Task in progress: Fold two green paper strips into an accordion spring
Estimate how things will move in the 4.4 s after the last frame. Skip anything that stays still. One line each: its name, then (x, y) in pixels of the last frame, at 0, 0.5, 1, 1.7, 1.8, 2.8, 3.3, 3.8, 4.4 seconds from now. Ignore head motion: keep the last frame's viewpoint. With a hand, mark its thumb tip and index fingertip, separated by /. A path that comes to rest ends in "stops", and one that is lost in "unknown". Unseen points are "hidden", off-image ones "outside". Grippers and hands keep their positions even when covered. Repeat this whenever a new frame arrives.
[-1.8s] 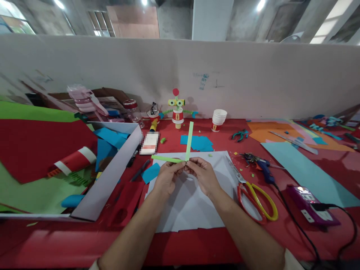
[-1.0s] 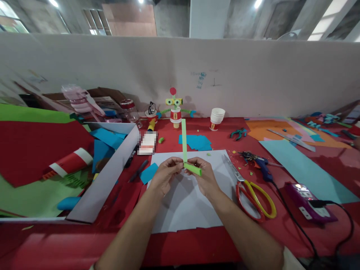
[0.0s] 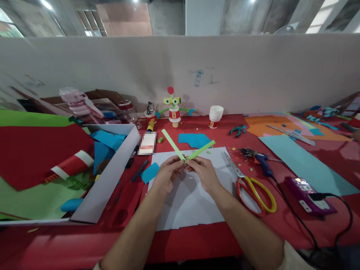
left hand: (186, 160)/(185, 156) (185, 160)/(184, 162) (185, 160)/(184, 163) (186, 160)/(186, 163) (186, 160)/(186, 163) (186, 162)/(185, 161) (186, 163)/(185, 163) (185, 160)/(184, 159) (186, 164)/(185, 164)

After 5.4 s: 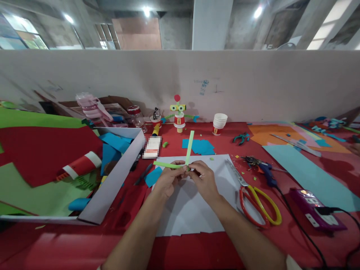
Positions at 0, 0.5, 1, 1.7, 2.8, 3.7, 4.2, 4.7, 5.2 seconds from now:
joined green paper strips: (186, 165) (185, 165) (187, 166) (188, 167) (189, 163) (190, 162) (177, 156) (179, 156) (181, 155)
left hand: (188, 167)/(184, 163) (188, 166)/(182, 162) (189, 167)/(185, 164) (189, 167)/(183, 166) (189, 163)/(186, 164) (190, 165)/(186, 164) (178, 156)/(174, 157) (180, 157)/(177, 158) (181, 157)/(177, 157)
right hand: (188, 171)/(185, 169) (185, 171)/(184, 168) (190, 170)/(185, 168) (190, 170)/(185, 169) (190, 164)/(187, 161) (190, 165)/(189, 165) (179, 155)/(178, 156) (180, 159)/(179, 156) (182, 158)/(180, 158)

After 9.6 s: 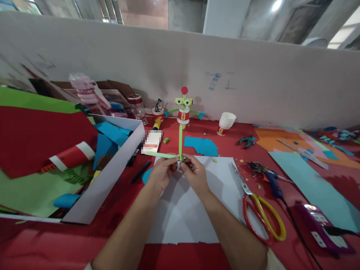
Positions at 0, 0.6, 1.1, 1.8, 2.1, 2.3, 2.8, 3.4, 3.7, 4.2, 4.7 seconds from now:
left hand: (182, 158)/(176, 158) (185, 159)/(181, 158) (186, 159)/(179, 159) (185, 158)/(182, 157) stops
right hand: (182, 162)/(182, 155) (184, 159)/(182, 156) (186, 159)/(184, 158) (186, 158)/(183, 159) (188, 156)/(185, 157) (187, 156)/(185, 156) (184, 160)/(181, 159) (185, 158)/(182, 163) (188, 156)/(185, 163) (187, 157)/(184, 161) (185, 158)/(184, 159)

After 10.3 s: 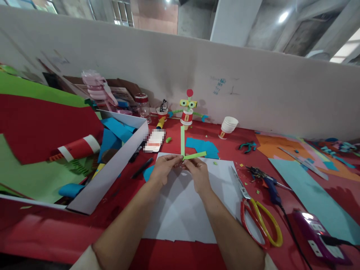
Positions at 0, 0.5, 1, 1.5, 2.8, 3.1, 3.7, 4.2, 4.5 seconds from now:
right hand: (185, 160)/(183, 160) (187, 158)/(185, 159) (182, 162)/(183, 158) (182, 164)/(181, 163) (208, 148)/(205, 152) (182, 161)/(184, 156) (189, 157)/(186, 155) stops

